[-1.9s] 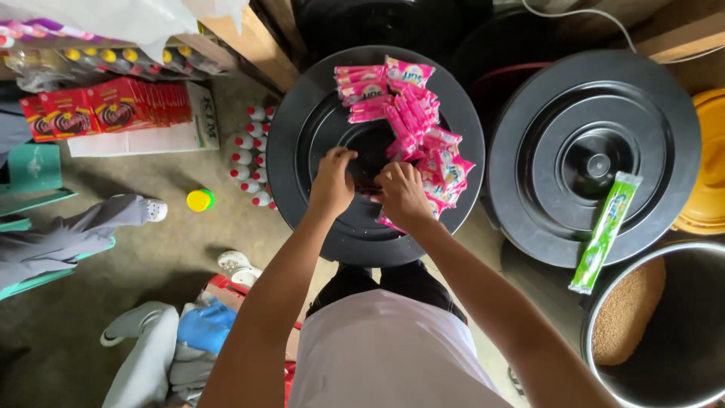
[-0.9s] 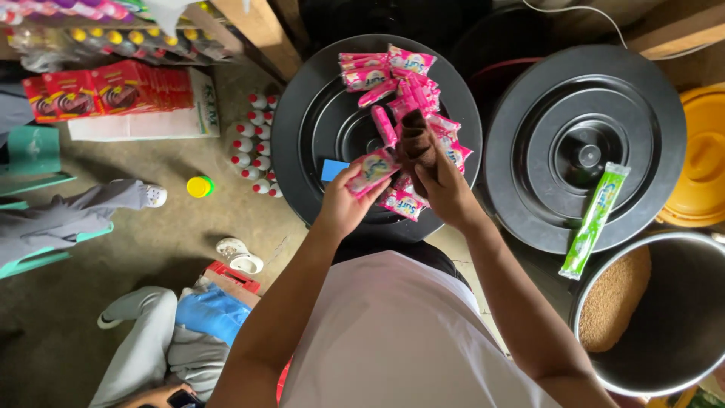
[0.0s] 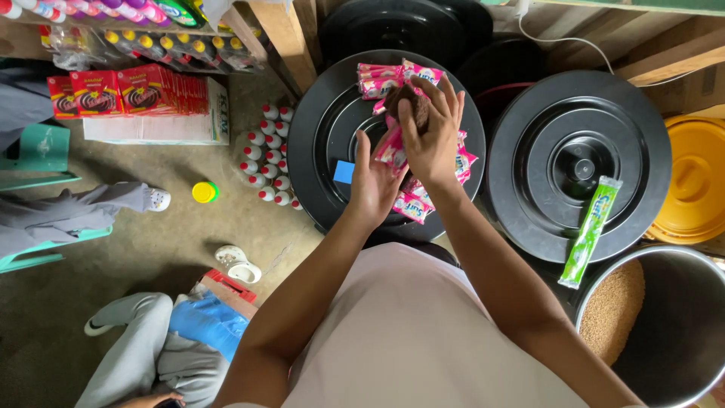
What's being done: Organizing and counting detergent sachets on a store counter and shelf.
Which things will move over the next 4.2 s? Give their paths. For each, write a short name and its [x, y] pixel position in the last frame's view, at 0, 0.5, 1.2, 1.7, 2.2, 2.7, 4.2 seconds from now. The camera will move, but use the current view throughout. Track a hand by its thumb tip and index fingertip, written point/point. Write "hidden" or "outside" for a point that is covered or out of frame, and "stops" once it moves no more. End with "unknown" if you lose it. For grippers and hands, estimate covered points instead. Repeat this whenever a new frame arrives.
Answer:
brown cloth: [408, 105] [416, 113] [446, 140] [464, 119] [393, 118] [385, 126] hidden
pink Surf detergent sachet: [391, 147] [393, 157] [392, 140] [404, 132] hidden hidden [382, 165]
left hand: [356, 132]/[400, 122] [361, 138]/[404, 132] [384, 144]/[391, 128] [381, 129]/[405, 118] [358, 128]/[391, 118] [343, 123]/[394, 118] [391, 191]/[376, 142]
right hand: [399, 108]/[405, 98] [399, 131]/[405, 109] [483, 120]/[454, 103] [473, 125]/[460, 97] [377, 147]/[382, 120] [371, 160]/[376, 128] [418, 161]/[407, 143]

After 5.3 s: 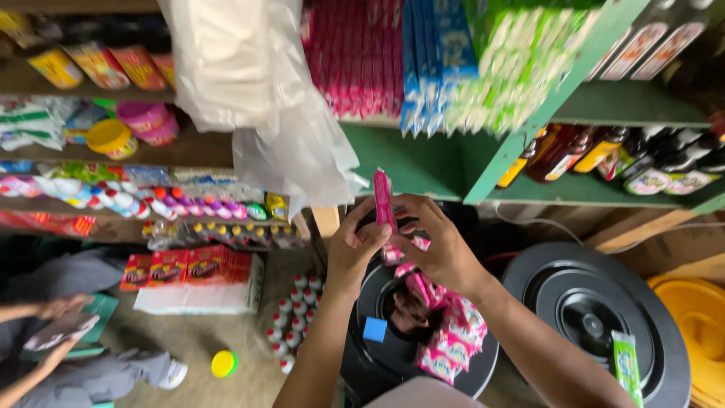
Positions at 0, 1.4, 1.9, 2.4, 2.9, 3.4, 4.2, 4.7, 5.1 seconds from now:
brown cloth: [409, 311] [409, 311] [409, 311] [409, 311] [409, 311] [409, 311] [392, 254] [484, 275] [481, 269]
pink Surf detergent sachet: [383, 202] [368, 30] [369, 33] [371, 42] hidden hidden hidden hidden hidden
pink Surf detergent sachet: [421, 259] [421, 259] [421, 259] [421, 259] [421, 259] [421, 259] [421, 259] [425, 208] [420, 227]
left hand: [386, 228]/[379, 198] [363, 12]/[363, 7] [374, 27]/[368, 12] [377, 41]/[363, 10] [381, 44]/[366, 17] [386, 108]/[396, 93] [370, 323]/[372, 318] [399, 246]/[393, 226] [390, 257]/[382, 253]
right hand: [391, 242]/[389, 197] [377, 60]/[381, 29] [378, 57]/[378, 36] [391, 56]/[381, 51] [412, 226]/[397, 202] [456, 347]/[453, 345] [398, 289]/[396, 269] [482, 307]/[467, 302] [485, 309]/[466, 294]

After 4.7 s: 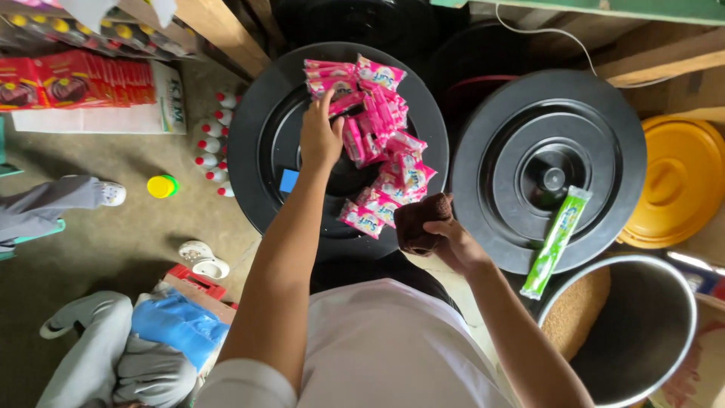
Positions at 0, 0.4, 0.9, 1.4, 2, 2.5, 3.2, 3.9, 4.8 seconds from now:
brown cloth: [420, 223] [420, 223] [291, 329] outside [259, 260] [258, 220] [329, 201] [313, 280] [246, 265]
pink Surf detergent sachet: [346, 103] [335, 143] [225, 293] outside hidden hidden [262, 327] [174, 312] [186, 385]
left hand: [339, 122]/[331, 91] [322, 141]/[314, 133] [285, 191]/[294, 175] [304, 188]/[322, 137] [314, 185]/[327, 131] [314, 167]/[341, 130] [325, 164]/[348, 126] [263, 147]/[275, 118] [289, 159]/[320, 147]
right hand: [426, 224]/[414, 209] [430, 226]/[414, 200] [398, 176]/[372, 159] [330, 189]/[338, 161] [359, 137]/[366, 102] [342, 143]/[360, 109] [363, 141]/[360, 121] [380, 200]/[366, 170] [308, 211]/[283, 191]

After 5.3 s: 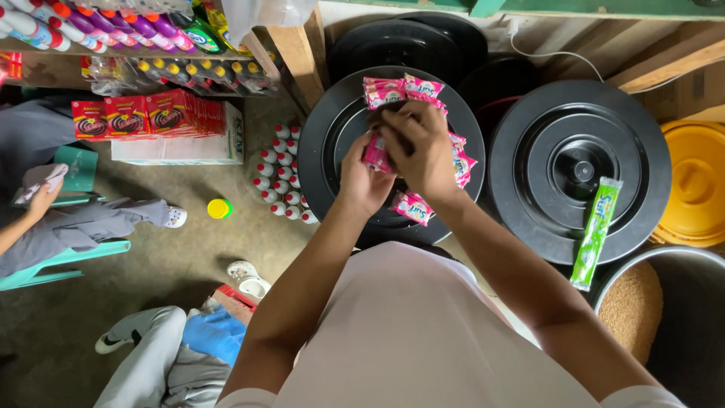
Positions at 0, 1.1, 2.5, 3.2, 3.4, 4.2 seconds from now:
brown cloth: [394, 122] [381, 171] stops
pink Surf detergent sachet: [378, 153] [360, 138] [383, 137] [386, 95] [374, 39] outside
left hand: [363, 133]/[383, 127] [350, 133]/[346, 104] [370, 153]/[364, 123] [388, 142]/[369, 105] [393, 106]/[354, 44] outside
right hand: [381, 138]/[381, 119] [406, 129]/[405, 118] [402, 154]/[400, 134] [401, 123]/[402, 99] [387, 78]/[390, 40] outside

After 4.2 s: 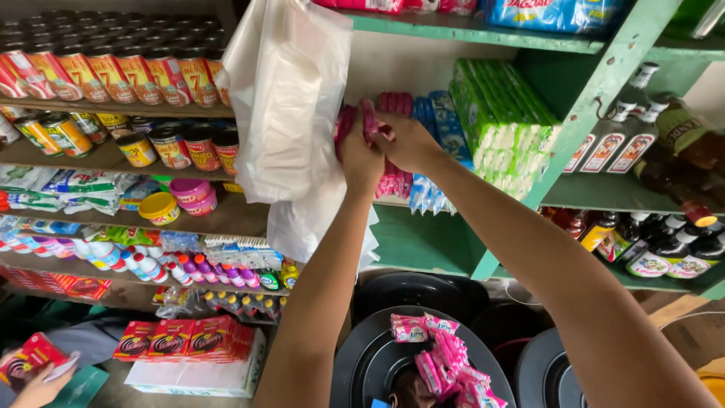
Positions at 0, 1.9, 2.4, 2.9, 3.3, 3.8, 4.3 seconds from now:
brown cloth: [411, 391] [411, 391] [411, 391] [411, 391] [411, 391] [421, 365] [435, 336]
pink Surf detergent sachet: [427, 372] [427, 372] [427, 372] [441, 316] [439, 320] [418, 337] [417, 330]
left hand: [379, 134]/[367, 101] [357, 334]/[353, 318] outside/[379, 400] [434, 353]/[420, 337] [425, 339]/[410, 338] [377, 384]/[393, 376] [395, 358]/[404, 353]

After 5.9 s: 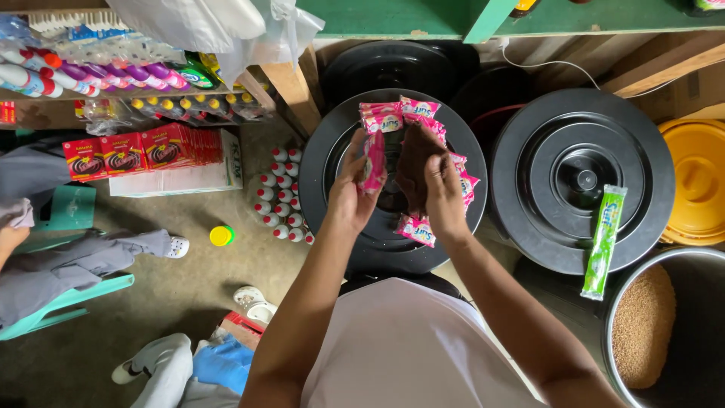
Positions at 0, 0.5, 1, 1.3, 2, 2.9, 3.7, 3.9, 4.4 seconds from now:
brown cloth: [417, 162] [368, 130] [353, 126] [339, 154] [385, 198] [382, 212] stops
pink Surf detergent sachet: [372, 162] [370, 178] [354, 176] [338, 170] [292, 155] [289, 175] hidden outside outside
left hand: [359, 156]/[359, 132] [355, 151]/[380, 135] [338, 147]/[364, 125] [332, 141]/[355, 115] [306, 138]/[318, 118] [344, 174]/[332, 142] outside outside outside
right hand: [433, 161]/[425, 141] [372, 167]/[358, 141] [354, 166]/[341, 132] [356, 188]/[334, 151] [395, 172]/[397, 163] [363, 175]/[371, 162] outside outside outside

